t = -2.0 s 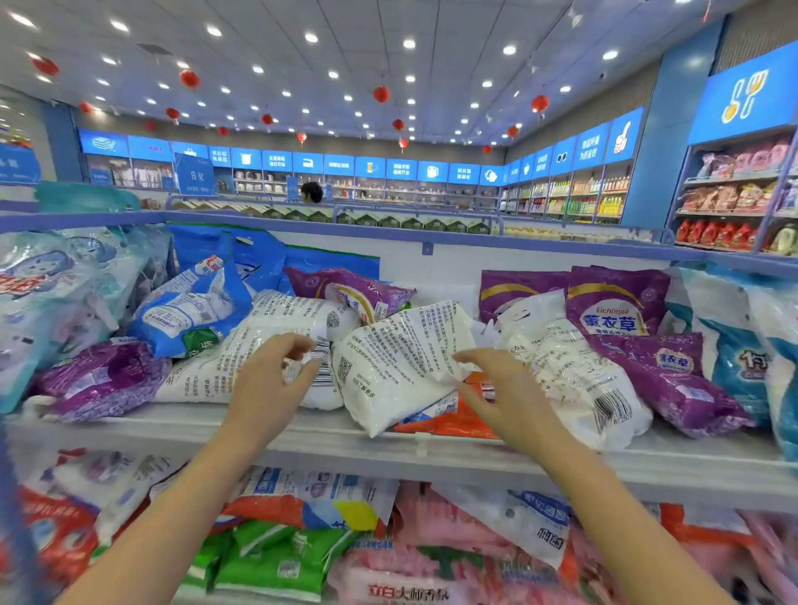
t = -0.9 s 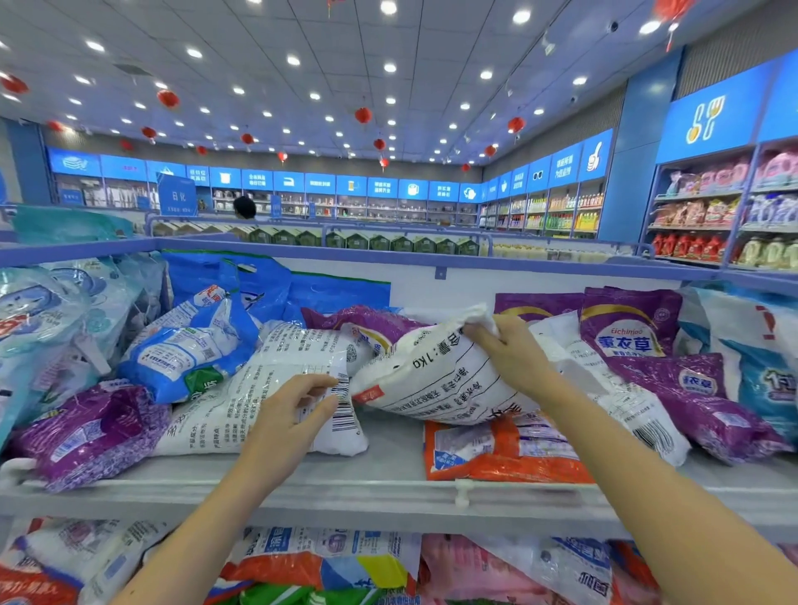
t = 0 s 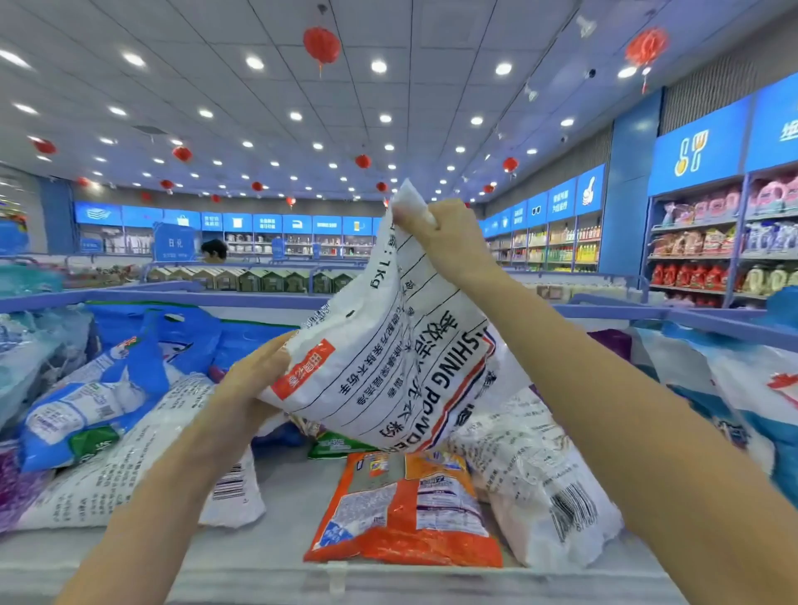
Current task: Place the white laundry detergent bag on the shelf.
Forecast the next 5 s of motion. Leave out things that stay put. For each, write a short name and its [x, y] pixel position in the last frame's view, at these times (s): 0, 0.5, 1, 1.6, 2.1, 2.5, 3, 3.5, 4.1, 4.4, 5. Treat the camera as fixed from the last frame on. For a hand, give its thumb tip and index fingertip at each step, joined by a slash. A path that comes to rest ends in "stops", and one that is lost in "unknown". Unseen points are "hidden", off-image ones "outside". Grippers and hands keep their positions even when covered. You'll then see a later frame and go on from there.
white washing powder bag: [393, 349] [382, 396] [340, 403] [367, 371] [430, 336] [435, 338] [417, 350] [415, 352] [405, 362] [405, 351] [627, 339]
left hand: [289, 386]/[323, 343] [359, 395]/[341, 376] [280, 409]/[274, 402] [320, 389]/[329, 385] [368, 409]/[386, 414] [356, 340]/[320, 336] [328, 305]/[336, 323] [317, 311]/[343, 321] [359, 403]/[363, 398] [348, 375]/[351, 384] [506, 355]/[509, 381]
right hand: [395, 203]/[431, 241] [345, 286]/[361, 301] [461, 365]/[458, 368] [471, 349]/[430, 352] [507, 261]/[500, 284] [486, 238]/[487, 255] [496, 245]/[496, 257] [504, 238]/[495, 251] [509, 274]/[493, 292] [456, 409]/[459, 381] [750, 425]/[743, 422]

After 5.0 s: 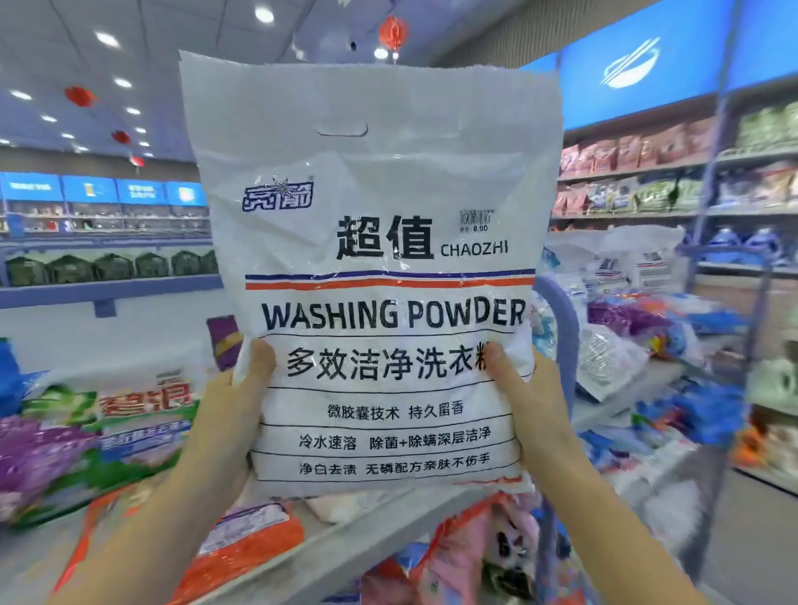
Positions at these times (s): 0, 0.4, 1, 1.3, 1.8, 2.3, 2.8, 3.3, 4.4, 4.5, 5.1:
white washing powder bag: [384, 287] [673, 311] outside outside [768, 267] [670, 234] [626, 229] [613, 264] [617, 291] stops
orange and blue detergent bag: hidden hidden hidden [615, 319] [615, 319] [638, 322] [655, 324] [655, 324] [651, 327] [652, 322] [671, 318]
blue detergent bag: [711, 321] [711, 321] [711, 321] [711, 321] [711, 321] [711, 321] [714, 306] [704, 309] [745, 299] stops
left hand: [275, 324]/[288, 351] [651, 352]/[605, 357] outside/[781, 363] [775, 319]/[777, 330] [743, 288]/[743, 289] [729, 316]/[703, 294] [721, 315]/[681, 313] [702, 355]/[674, 340] [685, 328]/[666, 307] [691, 320]/[666, 307] [708, 323]/[707, 294]
right hand: [470, 341]/[467, 340] outside/[779, 338] outside outside outside/[797, 280] [731, 236]/[712, 247] [684, 233]/[674, 242] [661, 257]/[670, 271] [657, 282]/[659, 297] stops

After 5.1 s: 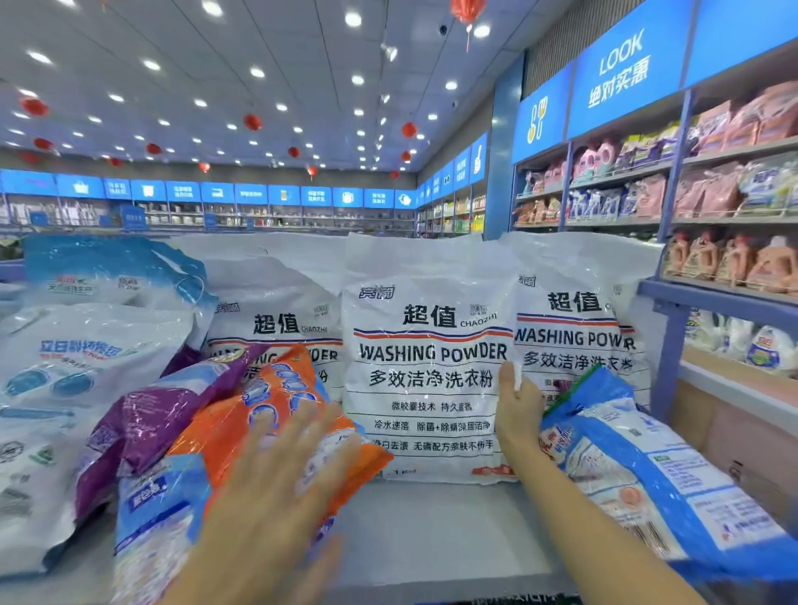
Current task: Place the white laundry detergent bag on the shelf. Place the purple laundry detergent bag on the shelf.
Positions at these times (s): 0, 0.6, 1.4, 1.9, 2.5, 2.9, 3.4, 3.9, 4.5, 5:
white washing powder bag: [430, 359] [423, 367] [425, 354] [388, 328] hidden hidden hidden hidden hidden hidden
orange and blue detergent bag: [237, 462] [251, 481] [251, 481] [251, 481] hidden hidden hidden hidden hidden hidden
left hand: [353, 513]/[360, 428] [468, 430]/[438, 383] [470, 490]/[442, 414] unknown
right hand: [506, 361]/[502, 393] [499, 341]/[497, 342] [454, 410]/[474, 372] unknown

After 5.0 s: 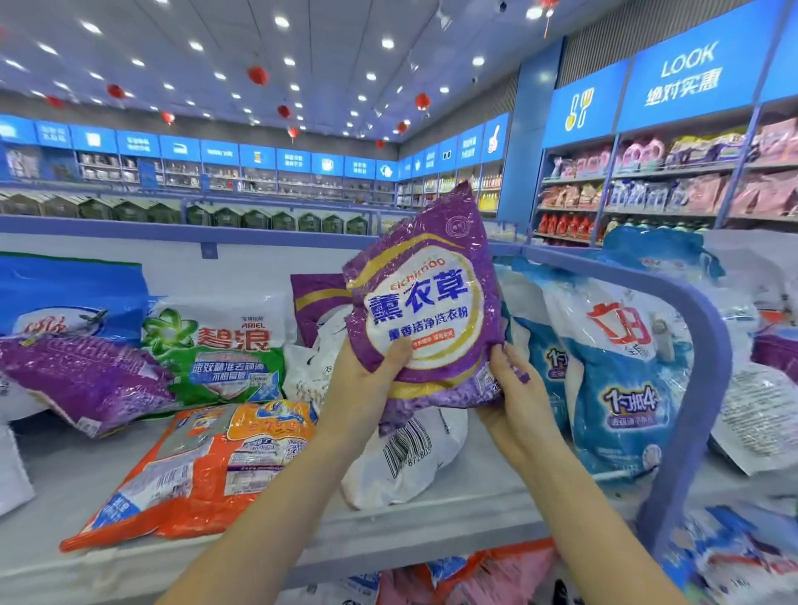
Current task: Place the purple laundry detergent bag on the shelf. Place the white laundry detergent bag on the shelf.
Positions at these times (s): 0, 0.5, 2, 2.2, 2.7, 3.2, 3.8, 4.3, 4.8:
purple lavender detergent bag: [426, 312] [425, 334] [437, 319] [434, 321] [477, 298] [476, 306] [484, 300] [448, 335] [442, 343]
white washing powder bag: [393, 443] [393, 443] [393, 443] [393, 443] [393, 443] [393, 443] [358, 397] [349, 397] [351, 397]
left hand: [411, 337]/[401, 314] [403, 351]/[370, 302] [354, 259]/[371, 264] [352, 259]/[372, 265] [427, 361]/[427, 363] [448, 396]/[434, 363] [368, 460]/[363, 392] [350, 474]/[341, 405] [352, 482]/[346, 410]
right hand: [484, 349]/[470, 332] [466, 303]/[460, 312] [494, 349]/[483, 380] [484, 349]/[464, 363] [505, 328]/[494, 327] [505, 333]/[498, 327] [517, 313]/[508, 325] [486, 336]/[486, 353] [450, 336]/[466, 305]

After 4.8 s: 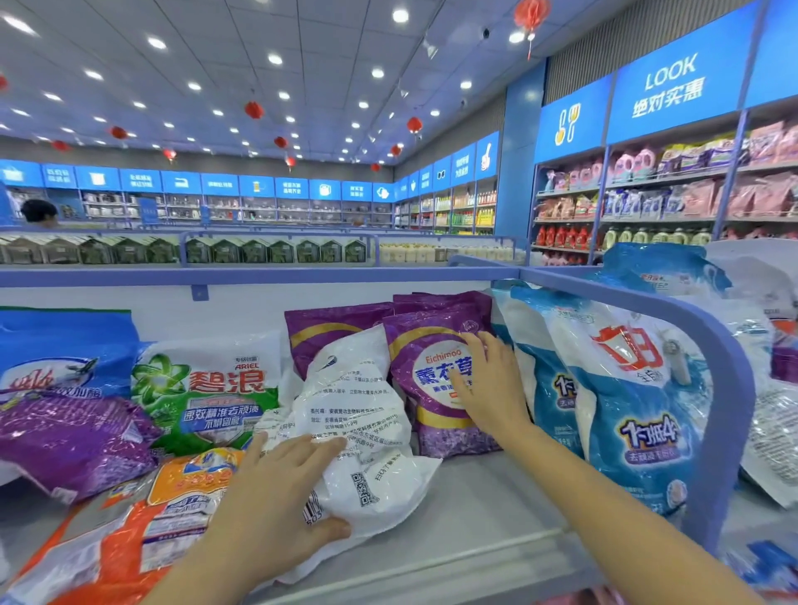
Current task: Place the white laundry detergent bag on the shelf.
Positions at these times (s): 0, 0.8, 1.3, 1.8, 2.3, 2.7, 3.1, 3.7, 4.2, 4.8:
purple lavender detergent bag: [443, 380] [462, 387] stops
white washing powder bag: [349, 443] [337, 439] [280, 385] [328, 347] [330, 374] [344, 394] [352, 397] [353, 381] [421, 301] [406, 282]
left hand: [353, 541]/[345, 456] [331, 464]/[326, 419] [179, 330]/[197, 346] [179, 406]/[208, 374] [301, 343]/[304, 339] [265, 333]/[255, 319] [220, 284]/[239, 311] [228, 259]/[240, 299] [305, 420]/[313, 406] [277, 444]/[279, 394]
right hand: [452, 367]/[466, 333] [416, 368]/[409, 377] [400, 380]/[373, 419] [417, 294]/[394, 323] [402, 286]/[392, 301] [398, 293]/[405, 273] [469, 255]/[450, 272] [420, 395]/[419, 369] [481, 304]/[477, 307] [480, 277]/[471, 287]

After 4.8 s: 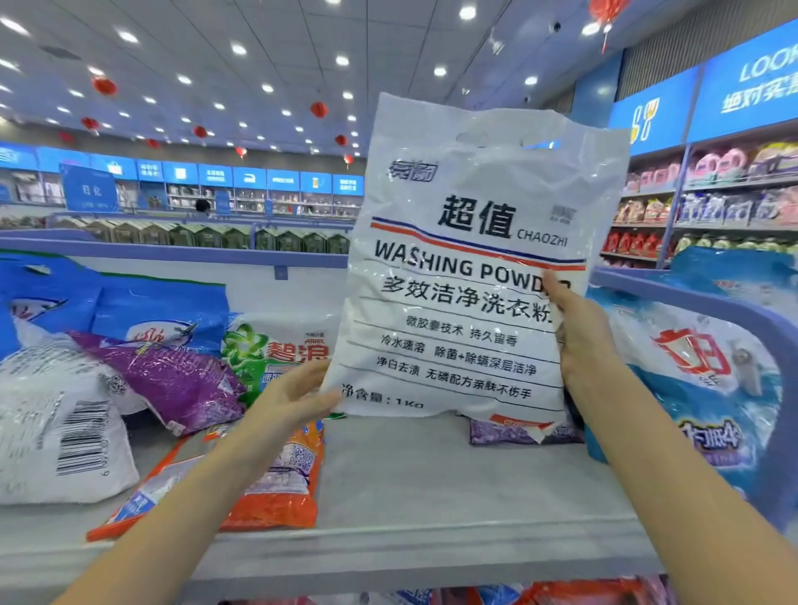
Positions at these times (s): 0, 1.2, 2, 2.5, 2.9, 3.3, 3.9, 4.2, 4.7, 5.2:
white washing powder bag: [471, 268] [357, 275] [376, 302] [499, 337] outside outside outside outside outside outside
left hand: [352, 399]/[349, 362] [296, 294]/[289, 302] [293, 321]/[298, 344] [381, 326]/[387, 377] [774, 418]/[770, 496] outside outside outside outside outside
right hand: [539, 269]/[529, 280] [486, 386]/[496, 412] [478, 323]/[457, 345] [644, 359]/[604, 358] outside unknown

